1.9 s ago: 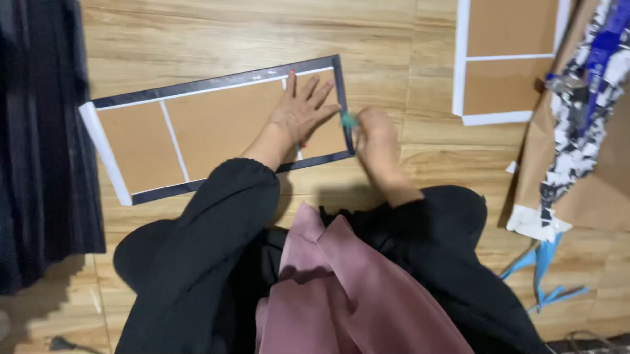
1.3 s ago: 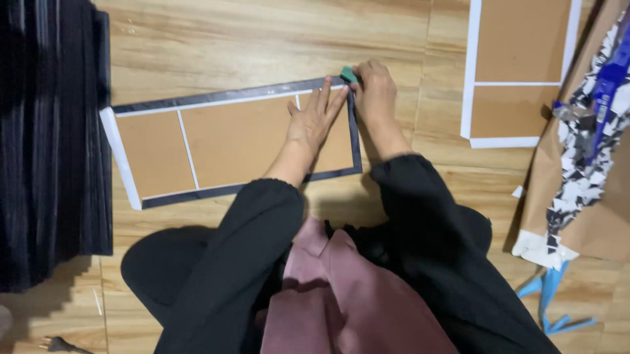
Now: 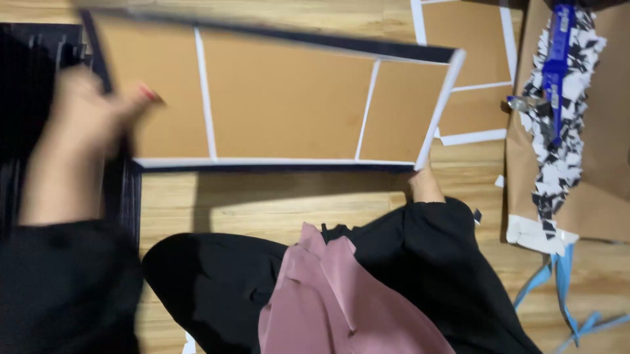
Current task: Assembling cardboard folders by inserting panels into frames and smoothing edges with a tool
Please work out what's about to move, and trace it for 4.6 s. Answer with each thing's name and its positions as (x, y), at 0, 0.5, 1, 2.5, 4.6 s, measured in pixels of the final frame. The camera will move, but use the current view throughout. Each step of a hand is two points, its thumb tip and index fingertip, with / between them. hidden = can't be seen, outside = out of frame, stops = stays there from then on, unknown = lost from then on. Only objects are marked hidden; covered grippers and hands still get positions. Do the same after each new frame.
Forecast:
brown cardboard folder with black and white edges: (281, 100) (255, 155) (252, 155) (254, 156) hidden
small green smoothing tool: (389, 166) (349, 148) (339, 162) (334, 98) (501, 74)
left hand: (157, 88)/(136, 90) (297, 168)/(293, 112) (329, 152)/(347, 122) (321, 166)/(332, 103) (196, 218)/(181, 186)
right hand: (437, 120)/(394, 121) (346, 153)/(350, 142) (332, 169)/(347, 139) (336, 102)/(335, 92) (481, 69)/(506, 59)

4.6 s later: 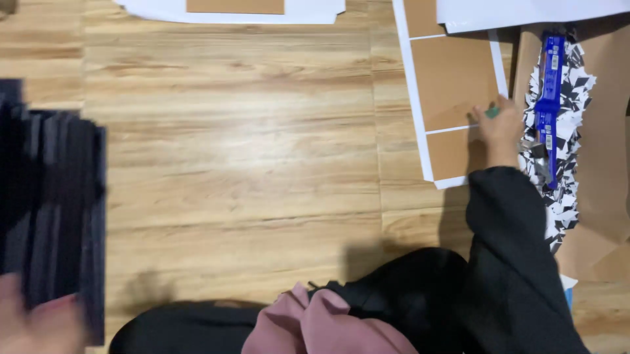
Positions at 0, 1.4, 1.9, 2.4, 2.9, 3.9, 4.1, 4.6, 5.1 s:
brown cardboard folder with black and white edges: (457, 82) (423, 99) (306, 161) (242, 181) (232, 181) (222, 200) (227, 200) stops
small green smoothing tool: (492, 112) (471, 103) (336, 193) (348, 192) (340, 208) (326, 201) (297, 188) (312, 225) (301, 219)
left hand: (158, 325)/(137, 291) (332, 204)/(331, 183) (283, 237)/(274, 213) (277, 228)/(279, 211) (280, 178)/(299, 155) (275, 202)/(289, 185) (276, 204)/(283, 178) (272, 208)/(274, 166) (267, 215)/(256, 157)
right hand: (472, 107)/(496, 97) (441, 107)/(473, 110) (324, 195)/(345, 184) (331, 207)/(347, 181) (322, 223)/(342, 200) (324, 209)/(318, 198) (299, 190)/(292, 177) (330, 222)/(315, 217) (314, 220)/(303, 218)

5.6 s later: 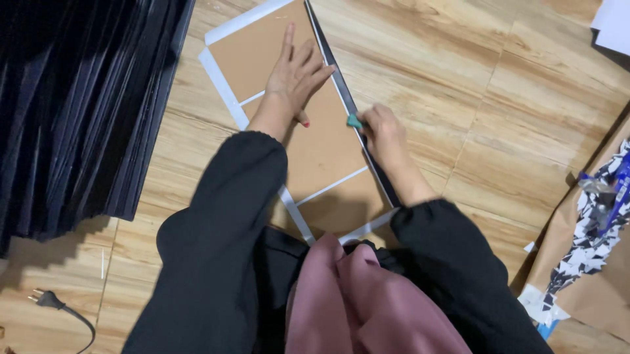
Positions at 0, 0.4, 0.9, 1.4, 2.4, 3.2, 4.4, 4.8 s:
brown cardboard folder with black and white edges: (300, 133) (301, 130) (297, 127) (299, 129) (298, 126) (302, 131) (427, 123) (329, 132)
small green smoothing tool: (354, 122) (356, 98) (335, 65) (321, 61) (301, 14) (379, 166) (480, 230) (412, 196)
left hand: (311, 131)/(337, 68) (301, 128)/(328, 60) (303, 124)/(321, 48) (304, 121)/(312, 34) (306, 116)/(282, 22) (308, 122)/(281, 41) (394, 45)/outside (332, 110)/(293, 59)
right hand: (364, 131)/(359, 122) (356, 107)/(357, 100) (342, 80)/(344, 69) (333, 68)/(331, 61) (309, 23)/(309, 4) (381, 174)/(383, 165) (519, 224)/(474, 181) (389, 208)/(406, 186)

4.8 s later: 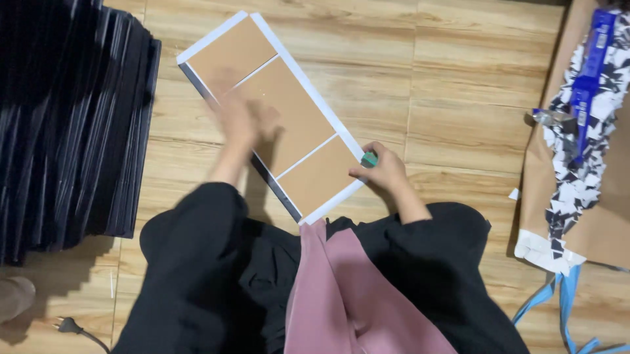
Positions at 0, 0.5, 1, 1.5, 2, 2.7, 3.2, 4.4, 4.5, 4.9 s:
brown cardboard folder with black and white edges: (276, 116) (271, 107) (270, 112) (268, 114) (267, 127) (263, 131) (267, 132) (261, 136) stops
small green smoothing tool: (369, 159) (356, 159) (345, 162) (348, 168) (357, 124) (294, 94) (307, 104) (283, 112) (284, 116) (274, 93)
left hand: (275, 99)/(228, 62) (310, 155)/(330, 122) (311, 154)/(323, 119) (309, 157)/(323, 112) (303, 159)/(299, 100) (279, 141)/(275, 74) (271, 127)/(277, 68) (262, 120)/(262, 85) (261, 117)/(260, 85) (260, 111)/(259, 86)
right hand: (350, 174)/(363, 153) (358, 170)/(359, 162) (345, 166)/(345, 158) (354, 172)/(347, 164) (358, 135)/(355, 116) (300, 103)/(294, 83) (311, 111)/(308, 98) (275, 121)/(273, 94) (275, 123)/(273, 100) (273, 97)/(272, 90)

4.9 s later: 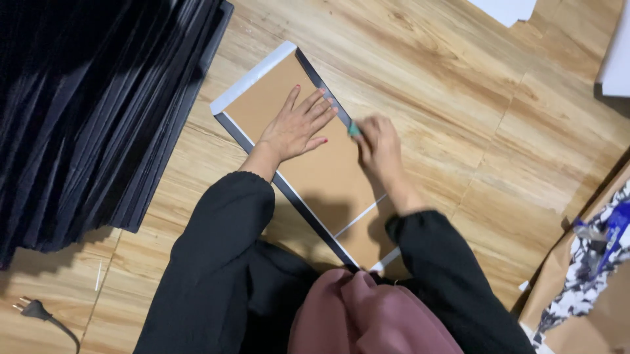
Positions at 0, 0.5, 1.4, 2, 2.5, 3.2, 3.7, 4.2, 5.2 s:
brown cardboard folder with black and white edges: (321, 165) (321, 163) (320, 170) (317, 171) (317, 168) (319, 172) (325, 170) (332, 184) (331, 192)
small green smoothing tool: (354, 130) (361, 144) (336, 68) (313, 85) (306, 44) (330, 99) (455, 214) (422, 250) (434, 222)
left hand: (329, 141)/(336, 111) (329, 138)/(338, 103) (324, 123)/(318, 82) (323, 122)/(295, 55) (323, 122)/(289, 50) (325, 121)/(312, 58) (345, 135)/(327, 80) (366, 252)/(369, 202) (335, 259)/(342, 224)
right hand: (353, 135)/(354, 125) (359, 152)/(365, 143) (331, 75)/(341, 63) (312, 93)/(317, 81) (303, 53)/(310, 39) (323, 106)/(329, 91) (450, 217)/(459, 212) (431, 233)/(421, 230) (420, 235)/(438, 220)

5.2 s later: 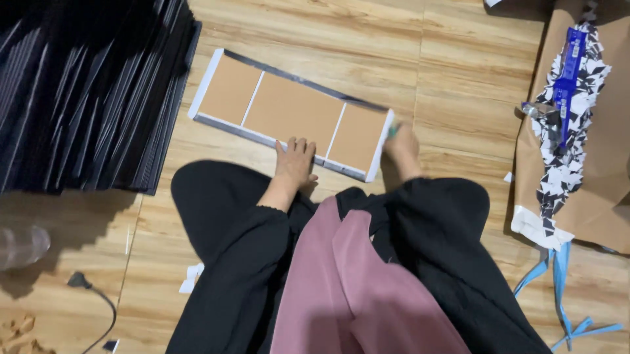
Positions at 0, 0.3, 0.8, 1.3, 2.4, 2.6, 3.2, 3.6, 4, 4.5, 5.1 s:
brown cardboard folder with black and white edges: (293, 116) (292, 108) (295, 102) (291, 100) (293, 108) (293, 109) (297, 107) (296, 107) (293, 105) (292, 113) (299, 112)
small green smoothing tool: (393, 131) (408, 110) (353, 87) (387, 96) (406, 108) (379, 109) (389, 94) (392, 94) (379, 124) (387, 124) (402, 145)
left hand: (316, 178)/(313, 145) (352, 131)/(346, 99) (343, 108)/(343, 86) (342, 106)/(340, 82) (344, 121)/(353, 97) (344, 122)/(352, 97) (347, 111)/(334, 78) (342, 114)/(331, 82) (351, 114)/(346, 87) (345, 128)/(340, 97) (349, 182)/(349, 149)
right hand: (386, 145)/(396, 130) (408, 107)/(403, 112) (353, 89)/(350, 83) (389, 101)/(391, 94) (394, 114)/(402, 97) (373, 112)/(377, 99) (377, 99)/(382, 100) (378, 99)/(383, 97) (382, 121)/(380, 118) (383, 127)/(386, 119) (389, 150)/(391, 157)

